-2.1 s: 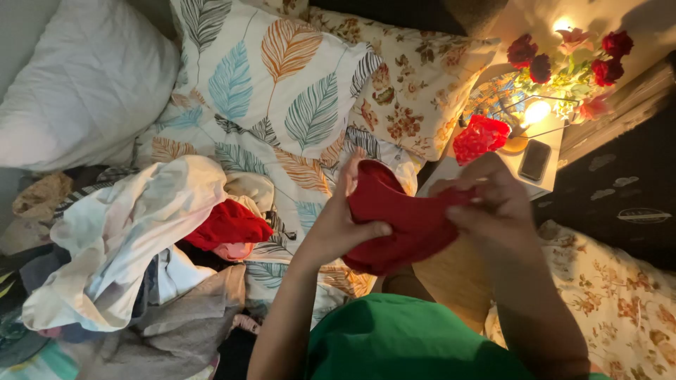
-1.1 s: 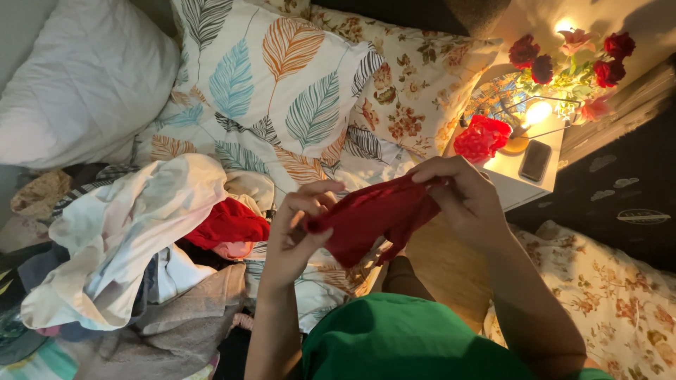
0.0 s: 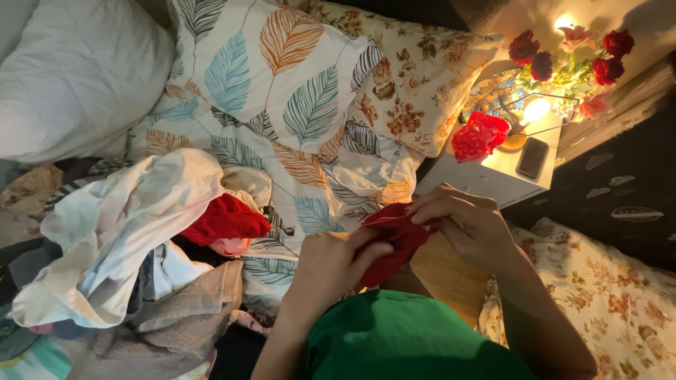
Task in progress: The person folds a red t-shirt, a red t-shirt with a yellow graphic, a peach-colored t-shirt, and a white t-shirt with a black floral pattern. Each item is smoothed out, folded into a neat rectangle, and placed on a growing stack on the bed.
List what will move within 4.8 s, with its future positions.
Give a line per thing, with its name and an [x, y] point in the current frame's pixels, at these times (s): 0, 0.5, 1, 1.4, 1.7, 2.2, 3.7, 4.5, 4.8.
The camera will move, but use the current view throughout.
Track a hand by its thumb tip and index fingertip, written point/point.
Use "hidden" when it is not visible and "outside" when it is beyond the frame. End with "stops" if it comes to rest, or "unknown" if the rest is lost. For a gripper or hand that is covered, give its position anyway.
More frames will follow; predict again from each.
dark red garment: [393, 239] [394, 236] [382, 240] [371, 237] [375, 239] [364, 241] [403, 214] [387, 208] [382, 205]
left hand: [387, 248]/[374, 240] [384, 248]/[379, 240] [361, 239]/[354, 233] [327, 246]/[325, 230] [332, 262]/[347, 250] [324, 245]/[340, 217] [336, 244]/[318, 233] [329, 237]/[304, 227] [328, 237]/[301, 228]
right hand: [439, 218]/[420, 217] [443, 215]/[420, 213] [428, 220]/[405, 218] [429, 213]/[414, 212] [427, 220]/[416, 221] [406, 232]/[397, 226] [491, 157]/[495, 157] [458, 147]/[457, 147] [447, 149]/[444, 146]

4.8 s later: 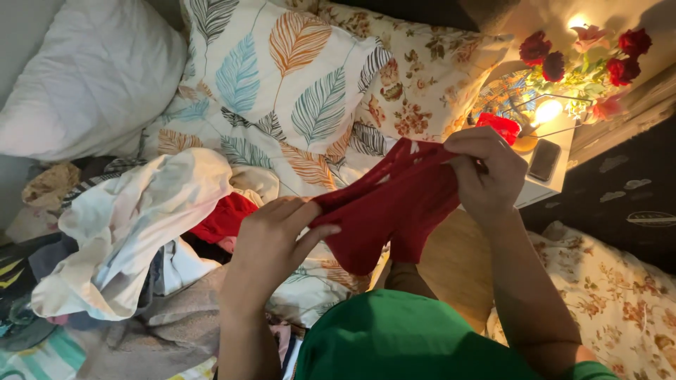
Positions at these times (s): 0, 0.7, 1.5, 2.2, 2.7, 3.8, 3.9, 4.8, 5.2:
dark red garment: [391, 203] [369, 234] [363, 224] [337, 241] [338, 244] [407, 267] [407, 265] [368, 230] [357, 174]
left hand: [336, 231]/[310, 221] [369, 278]/[324, 192] [373, 190]/[361, 187] [331, 198]/[331, 194] [333, 211]/[325, 209] [370, 265]/[389, 249] [386, 254]/[401, 239] [341, 239]/[337, 199] [331, 149]/[322, 138]
right hand: [458, 151]/[455, 146] [414, 211]/[409, 206] [380, 249]/[375, 244] [388, 225]/[383, 224] [377, 242]/[370, 229] [412, 212]/[388, 220] [405, 213]/[386, 209] [389, 205]/[356, 188] [367, 121]/[351, 104]

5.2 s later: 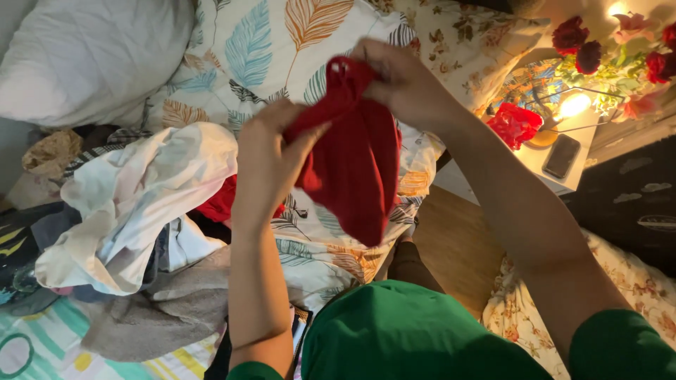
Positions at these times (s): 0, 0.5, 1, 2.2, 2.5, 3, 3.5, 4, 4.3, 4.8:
dark red garment: [351, 156] [329, 174] [339, 212] [332, 191] [334, 195] [330, 191] [333, 199] [325, 183] [318, 159] [334, 188]
left hand: [323, 127]/[314, 115] [322, 251]/[324, 224] [356, 284]/[358, 281] [309, 180]/[298, 174] [318, 192]/[304, 192] [313, 194]/[300, 205] [316, 228]/[312, 229] [308, 182]/[316, 187] [301, 176]/[300, 173] [323, 195]/[318, 201]
right hand: [365, 98]/[349, 78] [374, 203]/[364, 208] [388, 273]/[373, 266] [343, 169]/[348, 162] [342, 179]/[347, 169] [340, 182]/[351, 176] [358, 216]/[366, 210] [334, 173]/[334, 172] [349, 161]/[353, 170] [347, 182]/[357, 174]

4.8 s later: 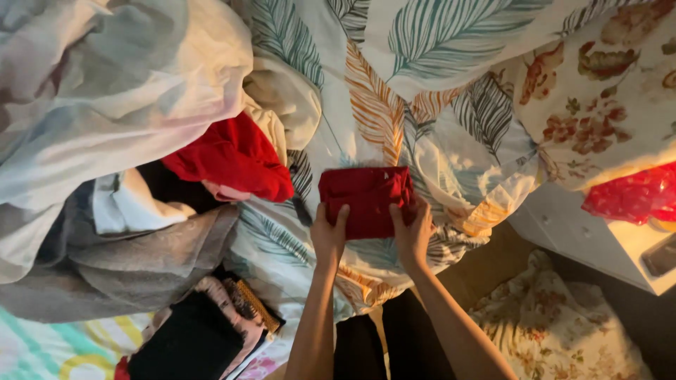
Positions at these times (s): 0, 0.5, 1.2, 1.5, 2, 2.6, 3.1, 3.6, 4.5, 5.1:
dark red garment: [367, 202] [365, 197] outside outside outside outside outside outside outside outside
left hand: [347, 206]/[333, 203] [341, 228]/[336, 216] outside outside outside outside outside outside outside outside
right hand: [392, 207]/[412, 199] [379, 229]/[378, 201] outside outside outside outside outside outside/[159, 357] outside outside/[233, 377]

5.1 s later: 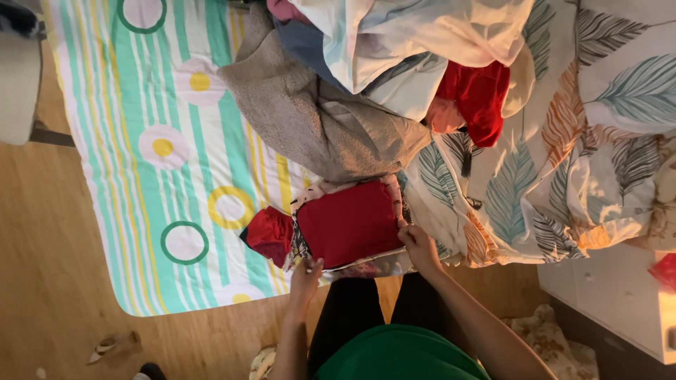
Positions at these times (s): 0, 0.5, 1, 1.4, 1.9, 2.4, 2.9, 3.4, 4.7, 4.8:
red t-shirt with yellow graphic: [475, 97] [475, 97] [475, 97] [475, 97] [500, 113] [625, 248] outside [669, 317] [605, 267] [619, 261]
left hand: [318, 257]/[314, 259] [333, 208]/[314, 192] [351, 218]/[336, 196] [431, 204]/[424, 180] [523, 234]/[522, 206] outside outside outside outside outside
right hand: [402, 233]/[403, 231] [374, 189]/[382, 174] [367, 214]/[372, 186] [501, 147]/[551, 139] [533, 172]/[536, 167] outside outside outside [620, 318]/[625, 296] [644, 322]/[642, 308]

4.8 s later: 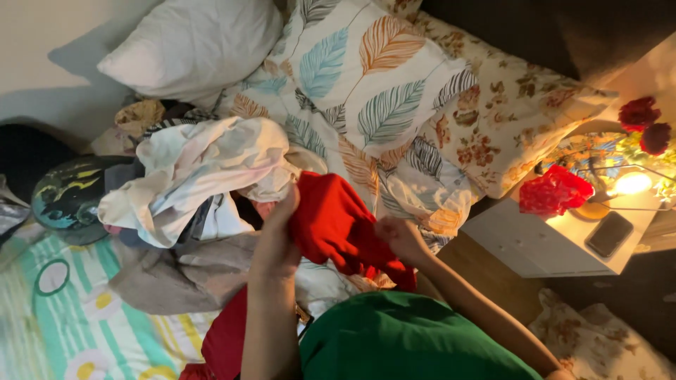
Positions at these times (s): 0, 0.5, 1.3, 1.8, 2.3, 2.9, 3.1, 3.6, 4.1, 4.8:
red t-shirt with yellow graphic: [340, 227] [349, 212] [349, 254] [369, 240] [390, 224] [399, 227] [408, 228] [408, 230] [409, 240] [388, 242]
left hand: [289, 191]/[310, 185] [300, 200]/[275, 189] [341, 214]/[343, 188] [328, 226]/[304, 187] [400, 214]/[387, 199] [370, 251]/[368, 221] [376, 247]/[371, 224] [366, 216]/[369, 211] [353, 218]/[368, 209] [392, 228]/[395, 189]
right hand: [384, 237]/[375, 233] [430, 158]/[421, 155] [385, 220]/[378, 202] [379, 220]/[376, 200] [402, 209]/[398, 175] [414, 204]/[412, 193] [416, 204]/[414, 194] [452, 206]/[451, 204] [448, 228]/[444, 220] [398, 227]/[396, 215]

